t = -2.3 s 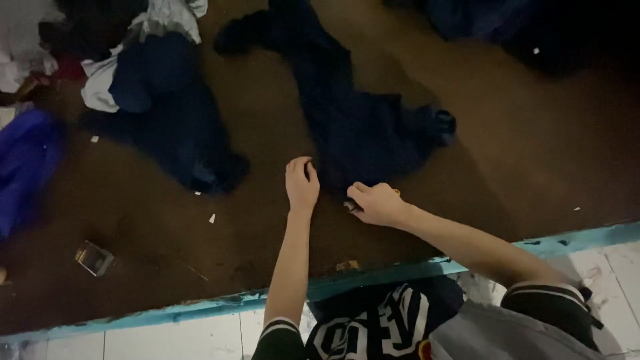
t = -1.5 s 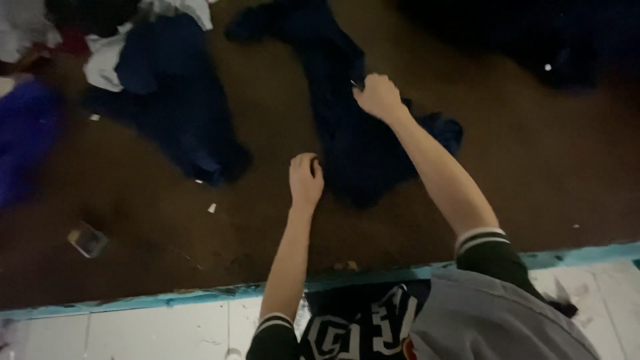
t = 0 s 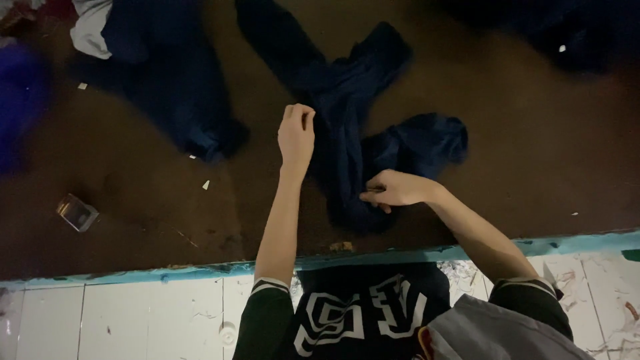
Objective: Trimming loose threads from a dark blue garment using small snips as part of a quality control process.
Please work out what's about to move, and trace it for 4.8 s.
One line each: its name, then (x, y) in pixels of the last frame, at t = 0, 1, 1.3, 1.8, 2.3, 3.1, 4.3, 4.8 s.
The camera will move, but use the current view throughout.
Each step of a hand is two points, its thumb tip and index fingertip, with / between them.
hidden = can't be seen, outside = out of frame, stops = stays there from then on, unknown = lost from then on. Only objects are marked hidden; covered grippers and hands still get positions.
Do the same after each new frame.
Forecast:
dark blue long-sleeved garment: (345, 125) (351, 150) (346, 148) (356, 153) (355, 156) (342, 157) (329, 113) (345, 115)
small thread snips: (374, 191) (385, 174) (369, 171) (368, 201) (357, 197) (356, 169) hidden (456, 128)
left hand: (310, 111)/(310, 115) (337, 186)/(336, 189) (337, 189)/(340, 195) (335, 191)/(338, 197) (336, 200)/(340, 206) (309, 190)/(310, 183) (207, 153)/(200, 133) (298, 208)/(291, 185)
right hand: (362, 199)/(374, 209) (364, 175)/(365, 167) (351, 172)/(359, 176) (375, 202)/(372, 194) (368, 201)/(366, 200) (350, 175)/(350, 167) (590, 54)/(591, 44) (452, 131)/(446, 111)

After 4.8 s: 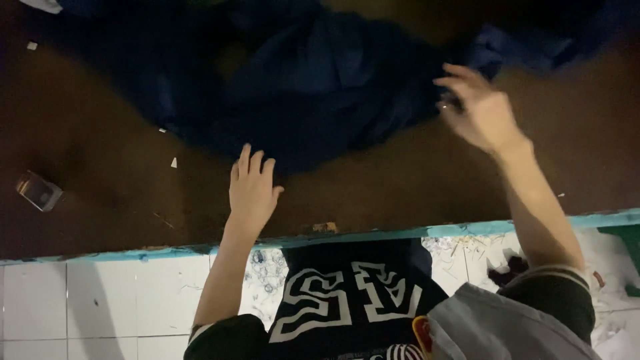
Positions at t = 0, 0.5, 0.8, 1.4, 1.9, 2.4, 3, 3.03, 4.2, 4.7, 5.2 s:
dark blue long-sleeved garment: (330, 85) (328, 89) (327, 97) (326, 100) (337, 100) (338, 102) (332, 112) (332, 111) (343, 102) stops
small thread snips: (449, 102) (493, 85) (478, 98) (396, 157) (365, 191) (363, 196) (386, 155) (384, 153) (372, 226) (380, 234) (373, 219)
left hand: (280, 186)/(272, 161) (231, 150)/(232, 152) (255, 165)/(248, 156) (285, 180)/(279, 169) (323, 197)/(332, 188) (315, 199)/(320, 192) (303, 197)/(319, 195) (303, 198)/(317, 193) (347, 195)/(349, 189) (326, 191)/(332, 197) (339, 203)/(342, 207)
right hand: (444, 105)/(440, 82) (482, 85)/(481, 93) (461, 100)/(461, 96) (382, 160)/(383, 153) (351, 193)/(350, 183) (345, 199)/(345, 190) (363, 148)/(366, 157) (362, 147)/(364, 155) (350, 225)/(350, 223) (376, 244)/(373, 224) (367, 225)/(373, 211)

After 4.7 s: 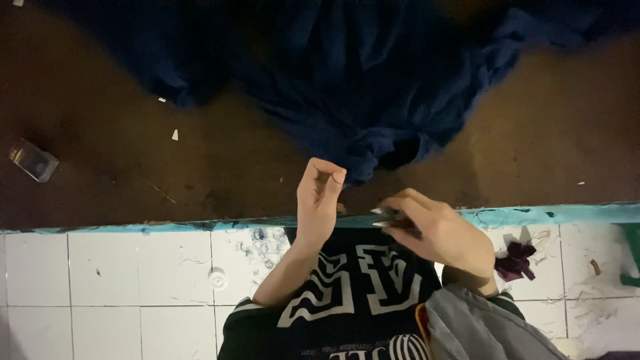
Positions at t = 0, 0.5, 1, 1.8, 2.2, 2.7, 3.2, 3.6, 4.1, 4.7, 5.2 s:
small thread snips: (393, 218) (386, 203) (389, 199) (410, 199) (399, 184) (439, 184) (434, 182) (429, 183) (399, 201) stops
left hand: (338, 172)/(344, 178) (352, 184)/(355, 189) (355, 187)/(356, 193) (354, 193)/(354, 193) (383, 209)/(376, 220) (342, 189)/(347, 191) (379, 202)/(380, 198) (368, 190)/(370, 193) (367, 202)/(368, 200) stops
right hand: (388, 229)/(386, 208) (379, 209)/(386, 195) (385, 200)/(391, 196) (390, 201)/(394, 183) (374, 187)/(386, 204) (421, 171)/(412, 191) (407, 172)/(411, 191) (412, 183)/(421, 166) (399, 200)/(403, 199) stops

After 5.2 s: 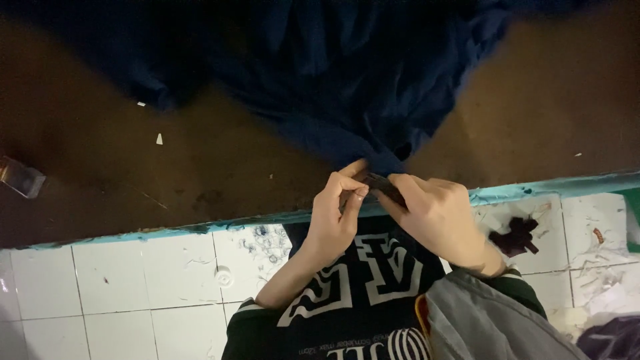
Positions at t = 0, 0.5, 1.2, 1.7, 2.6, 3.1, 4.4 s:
dark blue long-sleeved garment: (345, 70) (344, 69) (353, 67) (348, 69) (348, 82) (347, 83) (346, 87)
small thread snips: (385, 187) (406, 181) (478, 129) (457, 140) (417, 153) (433, 144) (414, 175)
left hand: (358, 192)/(361, 191) (351, 188)/(354, 188) (206, 233)/(209, 228) (204, 217)/(166, 217) (271, 193)/(266, 175) (278, 168)/(280, 156) (374, 168)/(370, 150)
right hand: (386, 190)/(392, 184) (385, 185)/(398, 163) (455, 125)/(465, 144) (433, 130)/(435, 127) (393, 158)/(391, 150) (416, 137)/(407, 146) (392, 166)/(389, 168)

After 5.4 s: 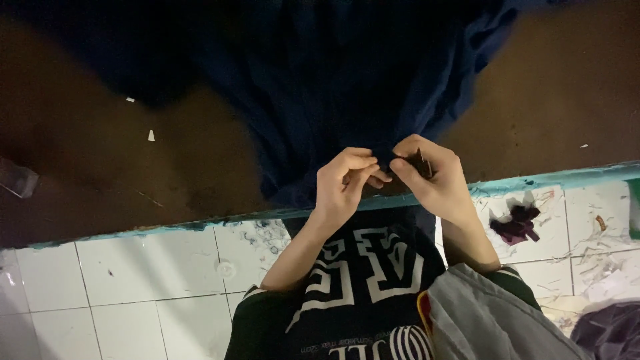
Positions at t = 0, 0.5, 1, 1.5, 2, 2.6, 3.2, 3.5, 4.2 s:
small thread snips: (422, 165) (402, 181) (400, 172) (409, 172) (445, 159) (456, 157) (455, 135) (457, 121) (447, 155)
left hand: (368, 163)/(376, 159) (357, 153)/(362, 160) (365, 162)/(369, 169) (362, 168)/(367, 175) (296, 249)/(302, 245) (316, 190)/(316, 181) (283, 162)/(292, 165) (316, 152)/(306, 127) (370, 156)/(370, 170)
right hand: (396, 159)/(396, 170) (395, 184)/(406, 175) (401, 174)/(402, 172) (397, 175)/(407, 168) (415, 154)/(421, 147) (444, 154)/(449, 143) (432, 134)/(432, 153) (434, 121)/(434, 134) (423, 161)/(440, 141)

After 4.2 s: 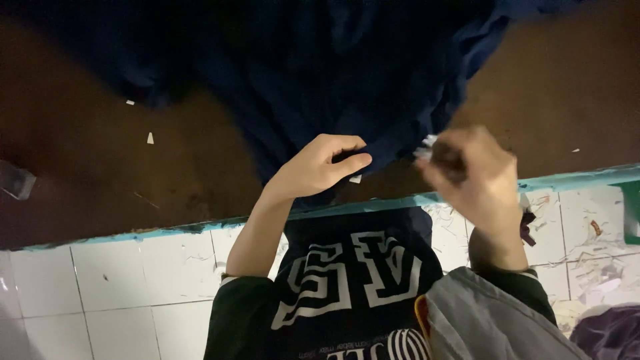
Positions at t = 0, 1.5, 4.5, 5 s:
small thread snips: (442, 157) (402, 186) hidden hidden
right hand: (419, 162)/(435, 143) (390, 193)/(389, 173) unknown

